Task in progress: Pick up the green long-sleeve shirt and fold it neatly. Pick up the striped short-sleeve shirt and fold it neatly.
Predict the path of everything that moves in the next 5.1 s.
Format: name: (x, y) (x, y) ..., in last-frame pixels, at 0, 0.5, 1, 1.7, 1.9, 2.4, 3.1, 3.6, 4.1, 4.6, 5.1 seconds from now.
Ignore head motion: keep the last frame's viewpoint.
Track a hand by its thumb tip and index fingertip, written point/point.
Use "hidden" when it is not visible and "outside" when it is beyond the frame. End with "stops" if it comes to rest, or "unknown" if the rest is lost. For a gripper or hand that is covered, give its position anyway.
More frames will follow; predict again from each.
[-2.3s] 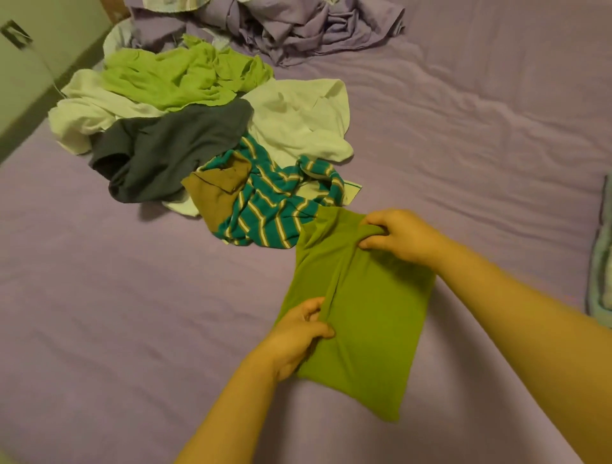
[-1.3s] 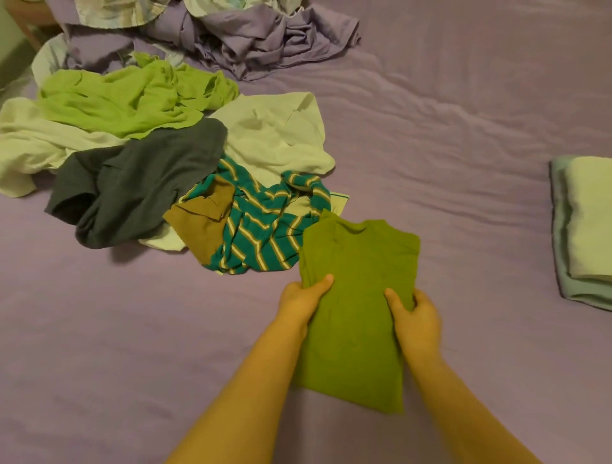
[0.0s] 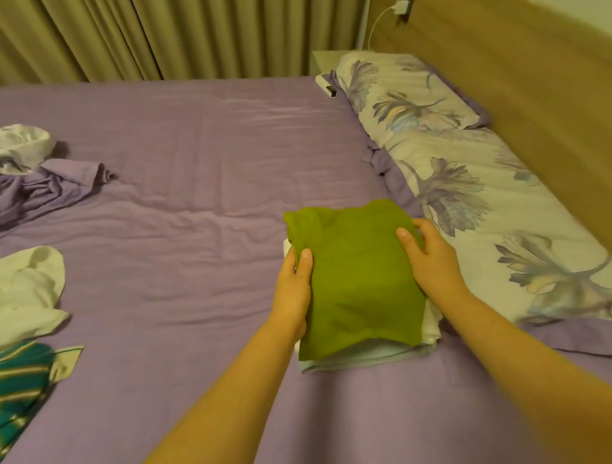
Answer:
olive green long-sleeve shirt: (358, 277) (359, 285) (356, 279) (348, 266) stops
teal striped polo shirt: (21, 383) (21, 383) (21, 383) (21, 383) (21, 383) (21, 383) outside outside hidden hidden hidden
left hand: (311, 252)/(302, 240) (332, 283)/(305, 253) (287, 350)/(273, 336) outside outside outside outside unknown
right hand: (399, 229)/(399, 223) (395, 272)/(398, 253) (328, 337)/(332, 312) outside outside outside outside unknown

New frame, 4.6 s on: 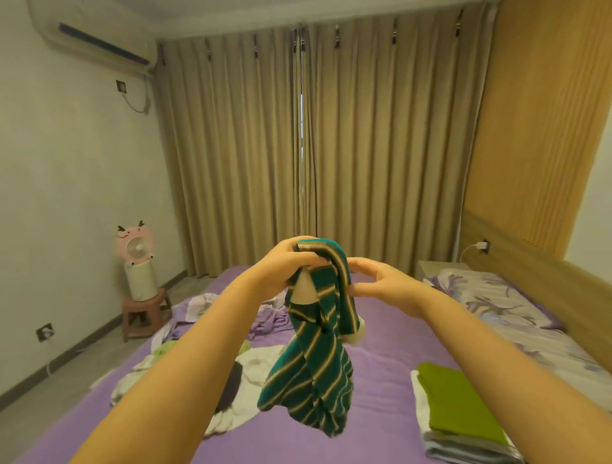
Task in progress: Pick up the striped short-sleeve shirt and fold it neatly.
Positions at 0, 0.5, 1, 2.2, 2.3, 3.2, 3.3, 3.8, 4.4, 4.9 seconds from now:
teal striped polo shirt: (316, 344) (275, 356) (276, 363) (310, 390) (302, 375) (297, 397) (306, 403) outside outside outside
left hand: (324, 260)/(329, 250) (257, 256)/(263, 253) (304, 280)/(301, 282) (335, 289)/(338, 300) (329, 270)/(335, 279) (246, 287)/(255, 293) (258, 301)/(263, 307) (290, 396)/(293, 406) outside (312, 423)/(315, 409)
right hand: (342, 287)/(332, 264) (290, 264)/(285, 269) (300, 286)/(299, 276) (334, 283)/(330, 274) (329, 299)/(325, 287) (341, 310)/(335, 314) (343, 316)/(336, 318) (363, 397)/(363, 404) outside (361, 428)/(361, 442)

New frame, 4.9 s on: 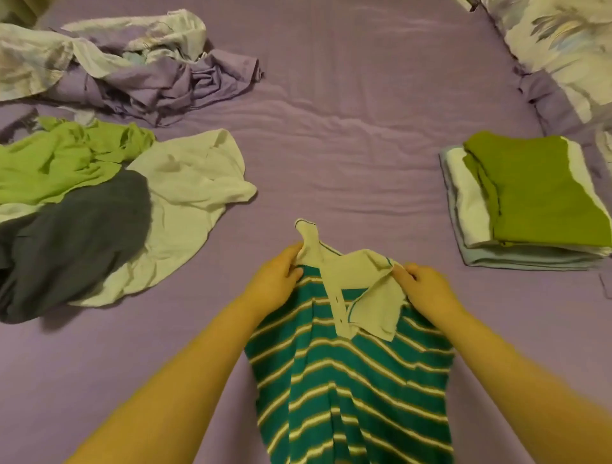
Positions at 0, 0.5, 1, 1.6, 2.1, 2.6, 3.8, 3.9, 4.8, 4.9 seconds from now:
teal striped polo shirt: (349, 383) (355, 377) (361, 388) (377, 382) (364, 380) (367, 392) (365, 412) (367, 413) (373, 454) (373, 458)
left hand: (303, 267)/(302, 241) (298, 300)/(282, 309) (337, 315)/(339, 294) (418, 286)/(419, 272) (382, 405)/(374, 368) (317, 462)/(286, 430) outside outside outside outside
right hand: (392, 264)/(393, 286) (399, 314)/(396, 294) (406, 308)/(417, 276) (437, 298)/(456, 267) (384, 388)/(378, 347) outside/(362, 453) outside outside outside outside

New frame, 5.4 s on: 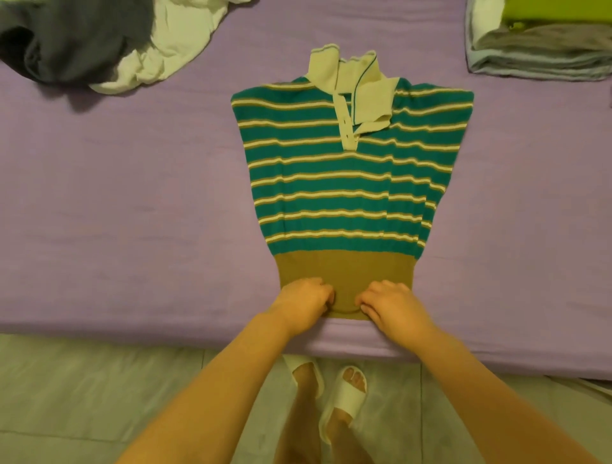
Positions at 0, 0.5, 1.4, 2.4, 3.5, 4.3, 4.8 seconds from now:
teal striped polo shirt: (348, 196) (351, 193) (354, 179) (347, 178) stops
left hand: (324, 299)/(329, 296) (343, 226)/(348, 201) (339, 127)/(348, 114) (350, 136)/(350, 135) (353, 135)/(353, 132) (352, 131)/(358, 127) (342, 114)/(342, 108)
right hand: (357, 299)/(349, 296) (369, 219)/(363, 210) (364, 128)/(354, 109) (353, 137)/(350, 142) (347, 141)/(351, 139) (356, 135)/(353, 139) (358, 122)/(354, 115)

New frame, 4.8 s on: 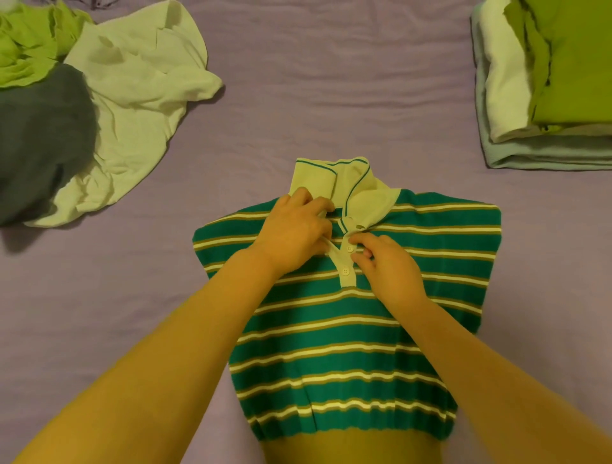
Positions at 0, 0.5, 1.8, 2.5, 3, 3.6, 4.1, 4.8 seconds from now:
teal striped polo shirt: (347, 327) (347, 329) (348, 327) (351, 328) (352, 326) (357, 310) (357, 310) (354, 314)
left hand: (332, 242)/(332, 229) (346, 235)/(348, 234) (343, 243)/(336, 228) (345, 239)/(339, 235) (343, 240)/(336, 238) (311, 155)/(294, 164) (294, 163)/(290, 169) (276, 191)/(271, 175)
right hand: (354, 247)/(349, 232) (354, 239)/(348, 238) (358, 239)/(349, 233) (354, 244)/(350, 238) (353, 237)/(363, 239) (357, 163)/(364, 179) (378, 159)/(378, 156) (386, 170)/(383, 162)

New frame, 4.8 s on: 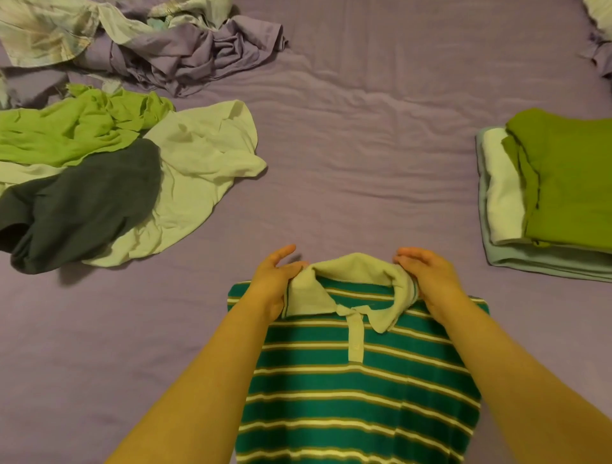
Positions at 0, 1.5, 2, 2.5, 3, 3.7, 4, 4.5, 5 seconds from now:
left hand: (300, 264)/(296, 248) (364, 246)/(367, 242) (309, 246)/(315, 245) (310, 242)/(320, 245) (312, 248)/(320, 246) (379, 275)/(370, 268) (385, 278)/(391, 257) (380, 400)/(385, 358) outside
right hand: (397, 258)/(394, 251) (386, 278)/(377, 271) (375, 247)/(364, 238) (312, 289)/(316, 259) (344, 288)/(339, 287) (444, 283)/(444, 274) (447, 289)/(455, 288) (385, 453)/(384, 409) outside

